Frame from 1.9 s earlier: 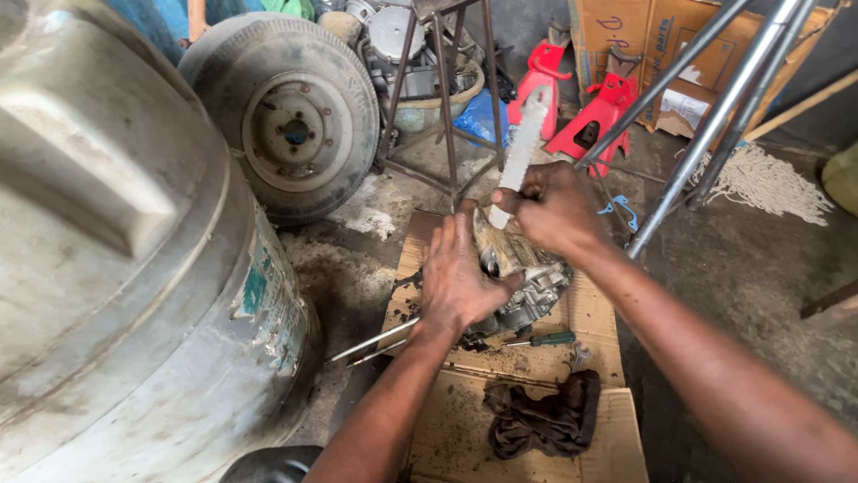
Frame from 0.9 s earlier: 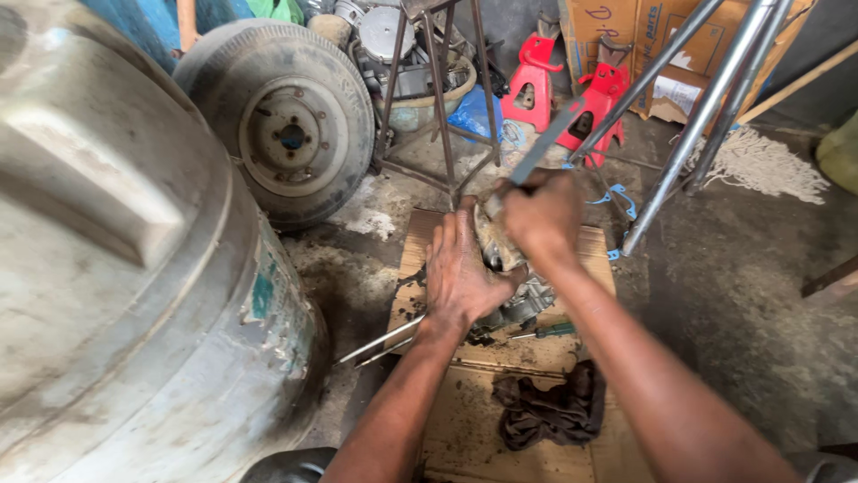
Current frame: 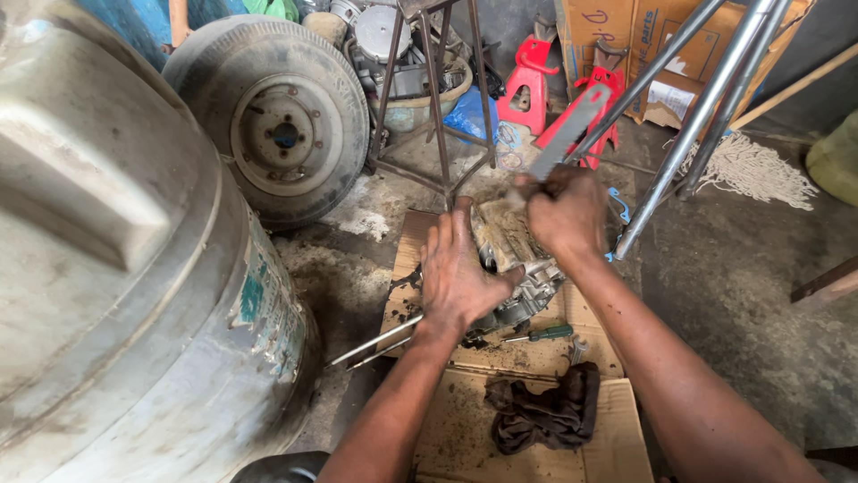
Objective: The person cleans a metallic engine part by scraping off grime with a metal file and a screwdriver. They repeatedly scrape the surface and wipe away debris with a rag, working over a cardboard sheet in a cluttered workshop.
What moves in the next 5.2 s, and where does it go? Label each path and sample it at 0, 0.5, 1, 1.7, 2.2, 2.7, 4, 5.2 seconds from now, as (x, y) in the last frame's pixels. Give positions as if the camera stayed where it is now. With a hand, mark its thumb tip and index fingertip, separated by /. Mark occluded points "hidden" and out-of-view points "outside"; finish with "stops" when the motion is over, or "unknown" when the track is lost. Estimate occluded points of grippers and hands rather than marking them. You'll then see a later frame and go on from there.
flat metal file: (563, 140) (531, 151) (521, 144) (517, 165) (491, 180) (483, 195) (550, 175) (554, 192)
right hand: (529, 182)/(523, 182) (509, 200)/(528, 207) (513, 191)/(505, 191) (512, 192)/(510, 197) (558, 212)/(518, 197) (536, 219)/(505, 198) (513, 222)/(520, 224) (507, 218)/(518, 214)

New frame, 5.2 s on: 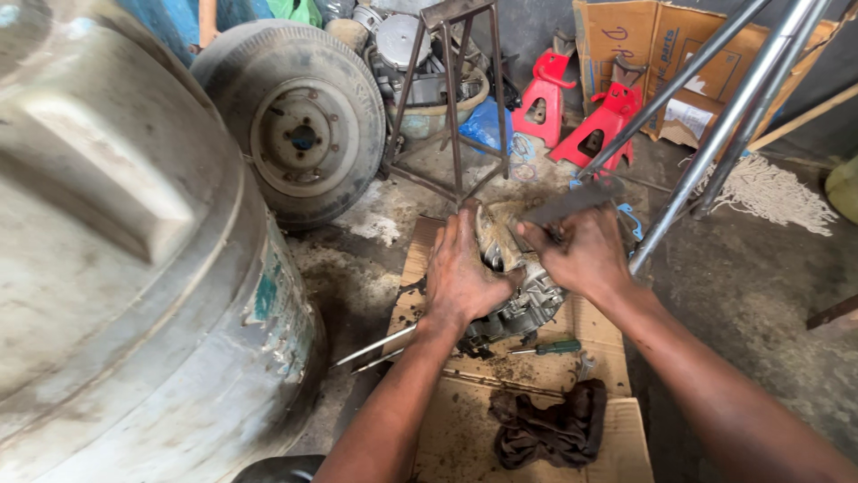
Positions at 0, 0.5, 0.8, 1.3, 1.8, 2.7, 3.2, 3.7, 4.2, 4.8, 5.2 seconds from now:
flat metal file: (568, 204) (586, 205) (588, 211) (582, 149) (561, 171) (584, 191) (583, 190) (586, 191) (602, 215) (585, 204) (603, 206)
left hand: (522, 275)/(463, 202) (518, 276)/(460, 204) (525, 279)/(464, 191) (550, 281)/(490, 200) (523, 279)/(492, 199) (543, 279)/(498, 194) (533, 280)/(497, 198) (538, 279)/(501, 197) (536, 279)/(496, 200) (540, 278)/(498, 194) (529, 269)/(489, 193)
right hand: (520, 227)/(531, 224) (548, 251)/(555, 254) (556, 253)/(559, 249) (546, 193)/(563, 199) (541, 225)/(548, 219) (550, 240)/(556, 237) (542, 230)/(557, 238) (543, 232)/(551, 236) (558, 246)/(568, 252) (554, 235)/(556, 236) (565, 245)/(564, 241)

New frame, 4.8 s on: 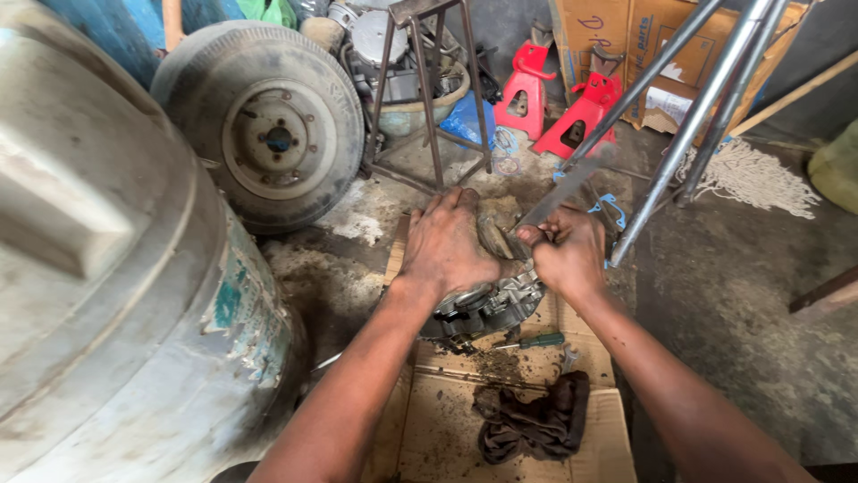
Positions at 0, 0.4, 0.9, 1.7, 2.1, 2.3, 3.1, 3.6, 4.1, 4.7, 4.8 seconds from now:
flat metal file: (555, 197) (572, 199) (568, 179) (535, 165) (554, 178) (558, 192) (556, 188) (583, 183) (568, 228) (555, 235) (555, 251)
right hand: (526, 230)/(528, 231) (536, 240)/(536, 236) (508, 221)/(521, 205) (505, 214)/(504, 202) (507, 219)/(507, 214) (506, 231)/(513, 220) (511, 235)/(511, 229) (537, 232)/(534, 215) (531, 239)/(524, 239) (521, 227)/(513, 231) (534, 247)/(522, 247)

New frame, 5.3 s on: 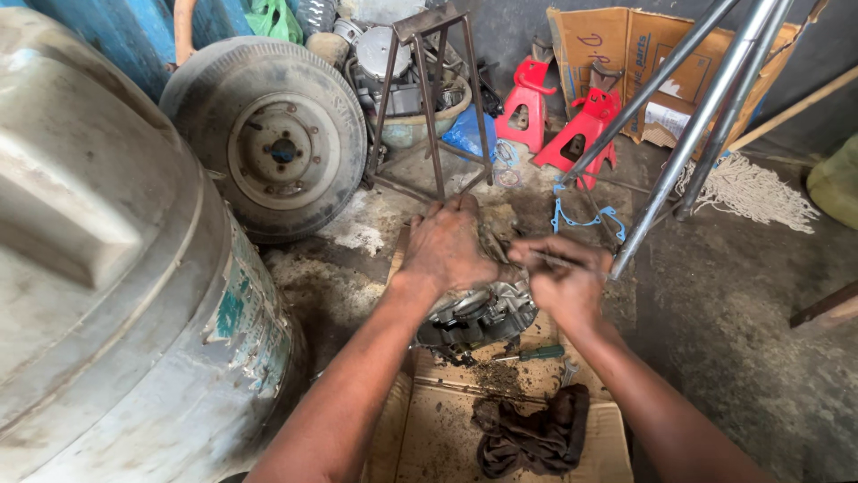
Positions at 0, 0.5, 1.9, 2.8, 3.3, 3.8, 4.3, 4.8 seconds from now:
flat metal file: (555, 260) (563, 246) (544, 252) (533, 262) (555, 262) (561, 260) (536, 260) (546, 266)
right hand: (532, 244)/(520, 246) (547, 247)/(525, 247) (561, 269)/(554, 249) (539, 276)/(546, 255) (542, 275)/(531, 260) (552, 273)/(538, 263) (533, 261)/(527, 251) (535, 274)/(525, 260)

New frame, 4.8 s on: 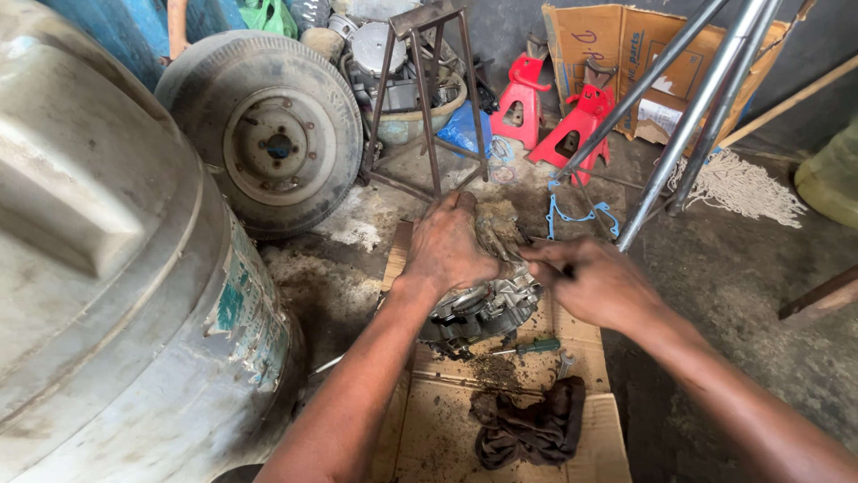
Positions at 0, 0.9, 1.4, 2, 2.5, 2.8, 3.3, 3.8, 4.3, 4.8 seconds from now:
flat metal file: (542, 262) (524, 260) (519, 248) (510, 249) (527, 251) (536, 253) (541, 256) (526, 265) (532, 252) (516, 260)
right hand: (531, 269)/(522, 256) (508, 254)/(504, 234) (521, 252)/(514, 244) (549, 265)/(556, 282) (554, 294)/(566, 282) (571, 286)/(571, 291) (549, 276)/(539, 258) (511, 271)/(494, 250) (516, 244)/(506, 244) (491, 249)/(483, 228)

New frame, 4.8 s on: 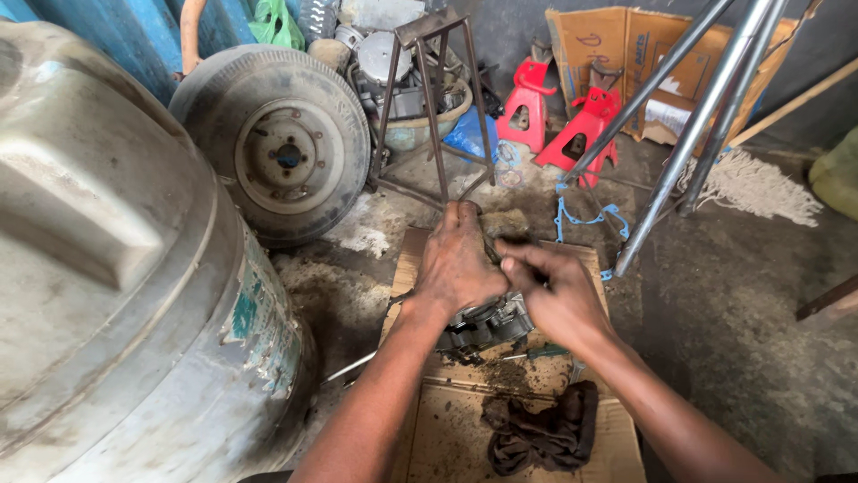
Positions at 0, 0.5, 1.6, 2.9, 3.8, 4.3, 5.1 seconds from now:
flat metal file: (526, 268) (537, 252) (542, 245) (525, 221) (558, 241) (547, 224) (530, 224)
left hand: (509, 272)/(468, 209) (515, 279)/(465, 214) (501, 285)/(473, 207) (502, 290)/(468, 209) (509, 293)/(477, 209) (492, 299)/(477, 223) (481, 288)/(487, 207)
right hand: (500, 258)/(492, 237) (520, 255)/(511, 241) (533, 249)/(530, 238) (543, 248)/(555, 243) (533, 248)/(524, 232) (527, 238)/(517, 224) (562, 224)/(541, 209)

